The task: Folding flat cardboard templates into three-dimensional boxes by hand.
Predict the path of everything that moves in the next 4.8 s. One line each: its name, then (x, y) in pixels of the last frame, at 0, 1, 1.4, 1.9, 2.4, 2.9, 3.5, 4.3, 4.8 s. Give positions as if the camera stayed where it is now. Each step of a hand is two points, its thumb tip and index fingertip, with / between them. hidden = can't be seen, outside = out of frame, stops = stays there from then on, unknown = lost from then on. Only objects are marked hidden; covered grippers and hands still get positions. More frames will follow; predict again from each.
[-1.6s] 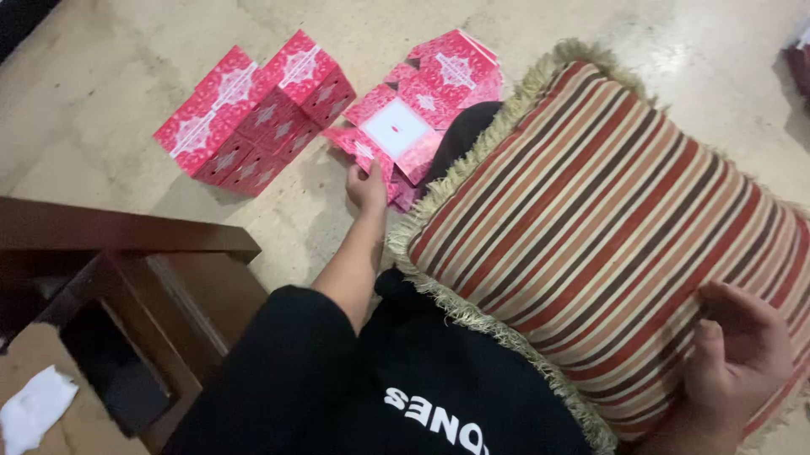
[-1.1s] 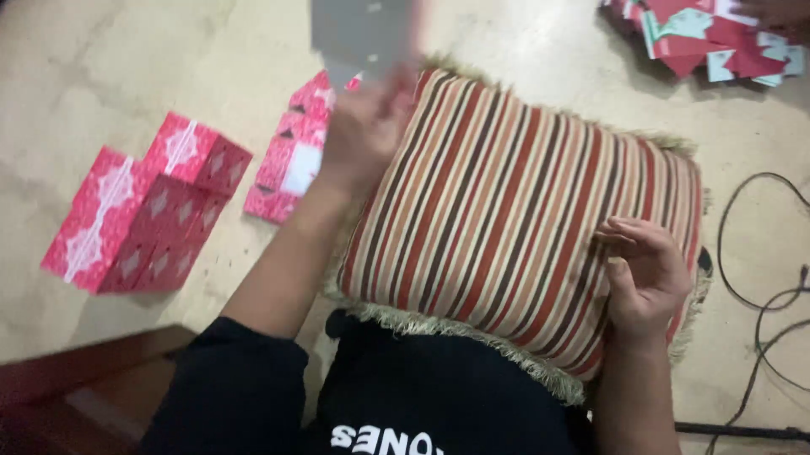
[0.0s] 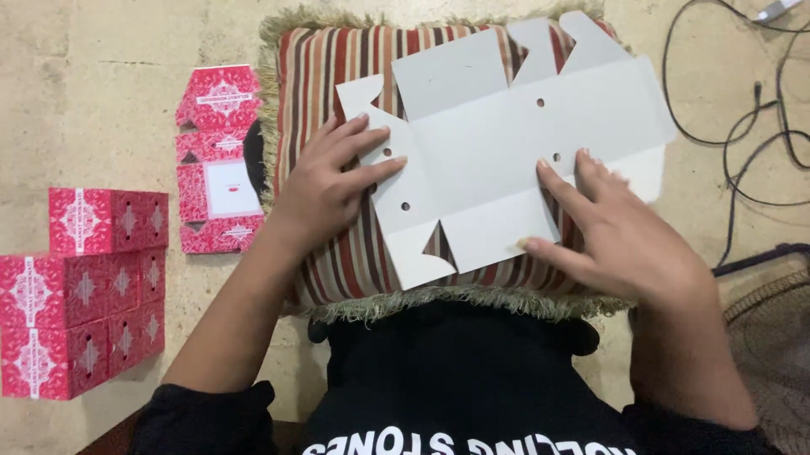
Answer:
pink patterned cardboard box template: (496, 149) (488, 149) (470, 147) (492, 158) (491, 160) (489, 161) (489, 156) (519, 166) (511, 177)
left hand: (372, 177)/(403, 162) (396, 201)/(356, 121) (351, 249)/(309, 146) (427, 212)/(404, 135) (427, 220)/(389, 153) (420, 224)/(388, 178) (423, 263)/(401, 210) (489, 282)/(486, 200) (503, 250)/(512, 203)
right hand: (520, 243)/(539, 159) (526, 211)/(509, 138) (507, 205)/(495, 139) (482, 234)/(475, 144) (480, 230)/(475, 147) (480, 230)/(473, 146) (477, 230)/(473, 143) (594, 183)/(513, 158) (572, 165)/(611, 142)

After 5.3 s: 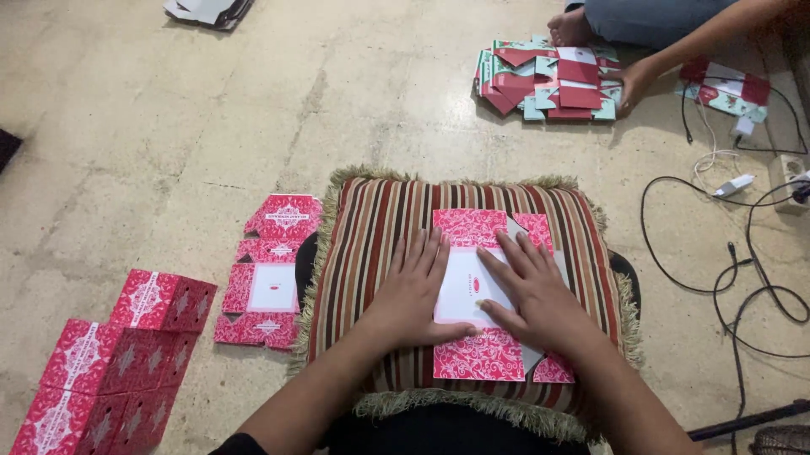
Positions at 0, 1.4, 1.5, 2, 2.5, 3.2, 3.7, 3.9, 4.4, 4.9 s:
pink patterned cardboard box template: (500, 296) (501, 287) (498, 279) (505, 280) (482, 281) (481, 291) (491, 289) (485, 291) (487, 286) (490, 277)
left hand: (474, 339)/(446, 245) (491, 362)/(449, 281) (481, 363)/(443, 278) (488, 387)/(444, 300) (422, 267)/(439, 258) (454, 277)/(439, 236) (441, 276)/(410, 229) (430, 282)/(405, 238) (447, 321)/(407, 261) (449, 346)/(404, 279)
right hand: (482, 306)/(476, 253) (478, 294)/(482, 240) (474, 294)/(476, 242) (479, 291)/(487, 242) (479, 316)/(485, 241) (468, 336)/(478, 258) (476, 334)/(464, 249) (469, 330)/(463, 253) stops

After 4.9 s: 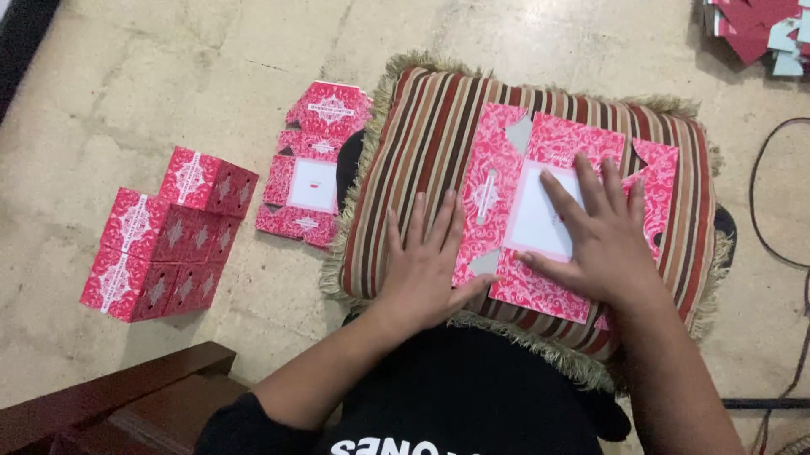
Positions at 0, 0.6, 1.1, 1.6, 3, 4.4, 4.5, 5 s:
pink patterned cardboard box template: (563, 212) (559, 215) (556, 219) (580, 215) (548, 222) (581, 202) (581, 202) (586, 182)
left hand: (498, 279)/(461, 199) (469, 175)/(474, 197) (483, 175)/(488, 169) (505, 193)/(490, 151) (417, 344)/(434, 241) (497, 236)/(520, 216) (494, 233)/(520, 212) (550, 271)/(559, 256)
right hand: (522, 262)/(544, 173) (533, 269)/(566, 171) (572, 245)/(626, 166) (703, 228)/(763, 191) (522, 328)/(513, 293) (552, 252)/(551, 231) (556, 274)/(582, 212) (561, 285)/(606, 221)

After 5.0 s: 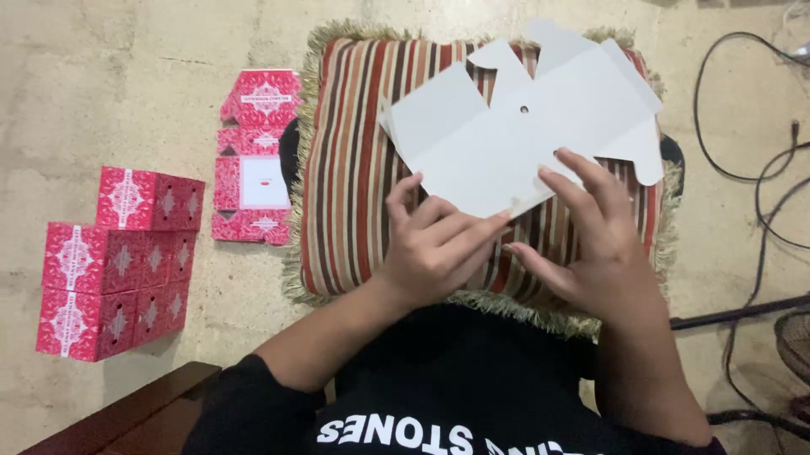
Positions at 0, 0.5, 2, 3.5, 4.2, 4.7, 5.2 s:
pink patterned cardboard box template: (519, 133) (531, 130) (547, 126) (539, 131) (490, 141) (475, 128) (489, 115)
left hand: (499, 231)/(504, 215) (474, 201)/(474, 190) (498, 205)/(485, 206) (502, 222)/(514, 171) (385, 158)/(412, 143) (430, 248)/(437, 196) (442, 218)/(449, 195)
right hand: (513, 243)/(543, 171) (596, 207)/(590, 192) (536, 193)/(583, 193) (491, 238)/(519, 180) (481, 256)/(519, 181) (515, 218)/(557, 139) (494, 189)/(501, 184)

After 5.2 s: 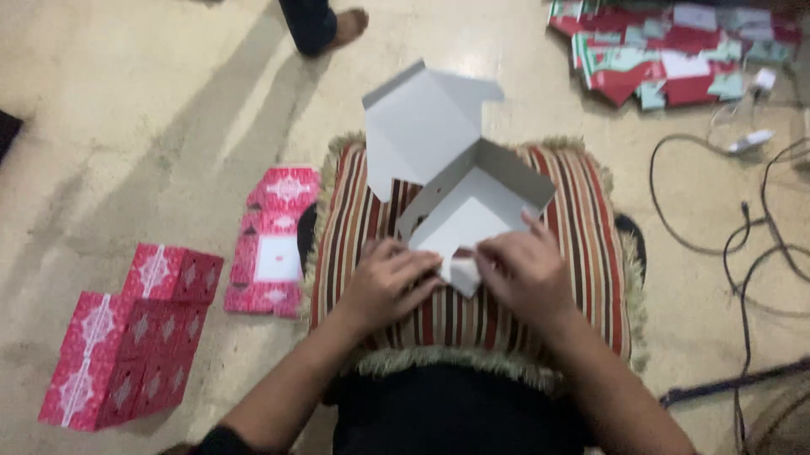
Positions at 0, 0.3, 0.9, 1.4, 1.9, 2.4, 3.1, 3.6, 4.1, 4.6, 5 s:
pink patterned cardboard box template: (468, 196) (475, 199) (475, 194) (431, 201) (427, 204) (430, 207) (432, 205) (430, 202) (433, 204) (435, 202) (440, 200)
left hand: (434, 280)/(439, 259) (460, 260)/(456, 254) (460, 250)/(457, 248) (439, 273)/(444, 255) (407, 270)/(421, 242) (434, 237)/(443, 232) (441, 230)/(441, 242) (453, 239)/(454, 241) (450, 243)/(452, 239) (434, 241)/(445, 237) (441, 237)/(449, 234)
right hand: (477, 254)/(481, 250) (488, 235)/(493, 229) (505, 274)/(521, 274) (495, 297)/(495, 276) (488, 284)/(501, 268) (543, 283)/(498, 270) (498, 242)/(507, 234) (489, 232)/(489, 224) (485, 245)/(464, 230) (495, 242)/(479, 235) (491, 238)/(478, 239)

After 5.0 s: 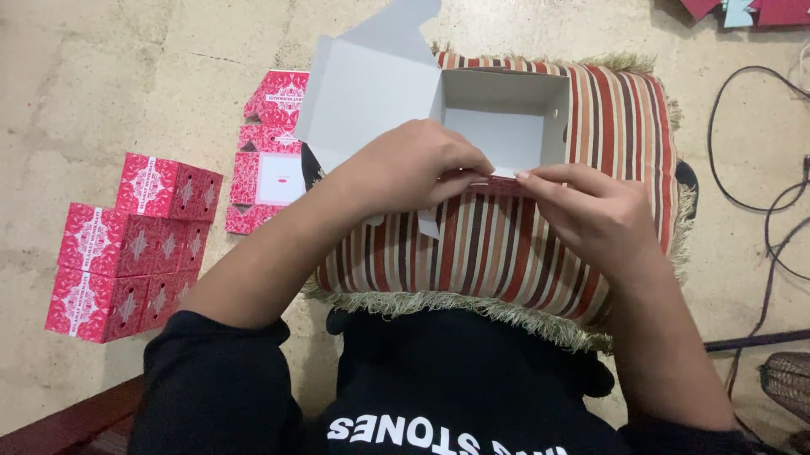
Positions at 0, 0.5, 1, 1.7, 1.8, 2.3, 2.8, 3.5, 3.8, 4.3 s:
pink patterned cardboard box template: (481, 129) (483, 126) (481, 129) (493, 130) (500, 133) (501, 168) (523, 170) (511, 184) (513, 151) (505, 148)
left hand: (477, 176)/(486, 173) (436, 220)/(425, 203) (453, 182)/(434, 171) (465, 201)/(492, 170) (460, 189)/(480, 184) (422, 197)/(458, 174) (471, 236)/(375, 89) (455, 223)/(468, 91) (443, 112)/(493, 122) (336, 90)/(484, 78)
right hand: (537, 182)/(521, 182) (528, 190)/(515, 178) (519, 191)/(506, 192) (503, 206)/(504, 192) (515, 220)/(525, 189) (561, 163)/(570, 107) (574, 169)/(616, 98) (625, 137)/(631, 74) (591, 193)/(651, 60) (572, 150)/(617, 90)

